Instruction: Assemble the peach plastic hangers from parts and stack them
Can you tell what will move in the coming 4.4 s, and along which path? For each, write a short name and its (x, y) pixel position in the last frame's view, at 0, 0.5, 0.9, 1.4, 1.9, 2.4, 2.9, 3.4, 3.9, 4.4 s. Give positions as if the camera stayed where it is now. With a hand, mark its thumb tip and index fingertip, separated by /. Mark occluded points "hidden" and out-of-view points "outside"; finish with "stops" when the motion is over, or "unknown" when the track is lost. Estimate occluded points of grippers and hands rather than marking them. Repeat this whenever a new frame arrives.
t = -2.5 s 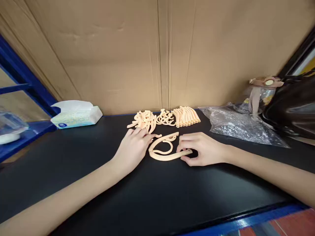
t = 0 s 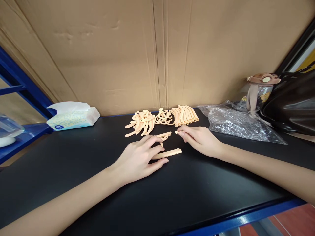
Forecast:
small peach hanger clip piece: (178, 133) (175, 138) (176, 140) (180, 141) (181, 140) (181, 142) (181, 141) (182, 141) stops
left hand: (165, 158)/(164, 153) (163, 155)/(166, 154) (161, 149)/(162, 152) (162, 150)/(163, 152) (163, 152)/(160, 154) (164, 153)/(161, 155) stops
right hand: (180, 133)/(179, 136) (178, 139)/(177, 142) (179, 139)/(182, 144) (177, 149)/(181, 150) (175, 147)/(184, 148) (176, 148)/(188, 149) (176, 148)/(186, 149) (176, 149)/(187, 149) stops

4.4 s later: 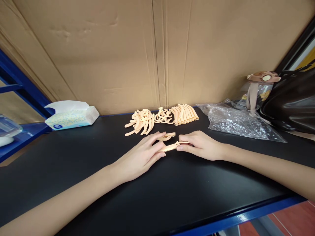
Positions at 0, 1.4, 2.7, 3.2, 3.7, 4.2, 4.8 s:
left hand: (164, 154)/(164, 156) (163, 153)/(169, 148) (164, 154)/(166, 156) (164, 155)/(162, 159) (164, 154)/(166, 156) (163, 154)/(164, 157) (164, 154)/(164, 158)

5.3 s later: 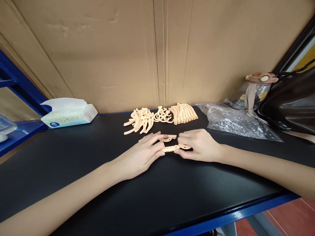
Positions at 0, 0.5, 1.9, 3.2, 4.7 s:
left hand: (164, 153)/(165, 155) (164, 152)/(168, 153) (164, 153)/(166, 138) (166, 159)/(166, 142) (165, 157)/(166, 138)
right hand: (176, 150)/(186, 150) (177, 150)/(187, 150) (181, 143)/(182, 142) (180, 161)/(176, 147) (179, 156)/(178, 149)

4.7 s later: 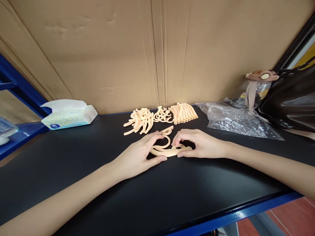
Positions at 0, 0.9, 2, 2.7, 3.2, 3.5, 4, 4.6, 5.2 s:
peach folding hanger body: (166, 147) (165, 145) (165, 144) (165, 146) (166, 148) (167, 148) (173, 148) (170, 149) (166, 146)
small peach hanger clip piece: (182, 146) (179, 143) (175, 140) (172, 139) (171, 139) (172, 139) (170, 139) hidden hidden
left hand: (165, 158)/(165, 138) (164, 156)/(167, 140) (164, 154)/(167, 140) (158, 141)/(164, 136) (143, 142)/(157, 138) (143, 143)/(158, 140) (157, 146)/(162, 142) (163, 158)/(168, 139) (160, 155)/(164, 137)
right hand: (179, 156)/(178, 149) (179, 150)/(178, 147) (177, 147)/(177, 145) (180, 143)/(178, 143) (179, 138)/(180, 139) (180, 136)/(178, 136) (176, 144)/(173, 137) (179, 168)/(164, 140) (180, 154)/(168, 136)

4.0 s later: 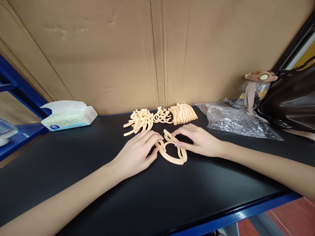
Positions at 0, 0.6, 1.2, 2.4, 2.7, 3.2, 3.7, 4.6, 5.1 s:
peach folding hanger body: (172, 149) (170, 150) (166, 147) (143, 151) (139, 152) (133, 148) stops
left hand: (157, 147)/(162, 143) (163, 159)/(168, 140) (159, 156)/(164, 138) (142, 159)/(149, 145) (139, 159)/(148, 143) (137, 155)/(145, 140) (136, 152)/(145, 138) (140, 129)/(139, 129) (148, 153)/(145, 140)
right hand: (176, 145)/(173, 138) (179, 169)/(164, 141) (180, 155)/(168, 137) (179, 158)/(168, 142) (179, 159)/(168, 143) unknown

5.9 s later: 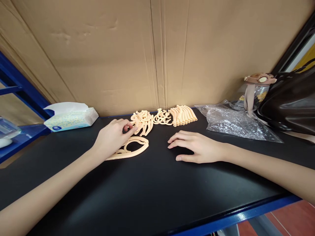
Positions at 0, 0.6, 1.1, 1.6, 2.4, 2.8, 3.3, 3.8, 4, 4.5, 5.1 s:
curved peach hanger hook piece: (130, 126) (132, 124) (136, 122) (167, 141) (167, 150) stops
left hand: (139, 128)/(131, 133) (138, 128)/(132, 134) (137, 124)/(133, 131) (163, 151)/(155, 159) (161, 164)/(156, 169) (161, 162)/(156, 164) (162, 162)/(157, 162) (142, 131)/(142, 126) (142, 132)/(144, 125) (140, 128)/(148, 121) (140, 126)/(145, 123)
right hand: (178, 160)/(170, 151) (178, 160)/(170, 151) (177, 160)/(170, 150) (177, 148)/(166, 131) (176, 147)/(168, 140) (176, 149)/(169, 145) stops

